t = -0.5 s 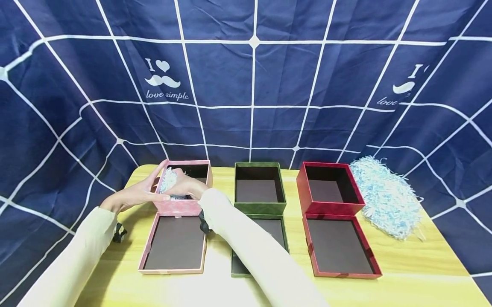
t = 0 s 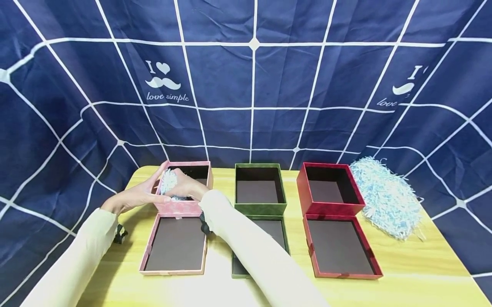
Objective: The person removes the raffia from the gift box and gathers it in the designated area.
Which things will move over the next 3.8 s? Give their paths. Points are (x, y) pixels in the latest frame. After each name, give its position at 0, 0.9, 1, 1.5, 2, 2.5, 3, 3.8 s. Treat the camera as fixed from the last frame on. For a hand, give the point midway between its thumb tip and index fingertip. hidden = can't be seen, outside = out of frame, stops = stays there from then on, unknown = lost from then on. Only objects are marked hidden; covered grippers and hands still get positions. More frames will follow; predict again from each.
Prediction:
bunch of light blue raffia: (171, 183) (171, 183) (171, 182) (177, 176) (182, 168) (186, 158) (198, 142) (245, 133)
right hand: (172, 186) (174, 184) (176, 179) (185, 168) (190, 156) (194, 145) (207, 129) (260, 114)

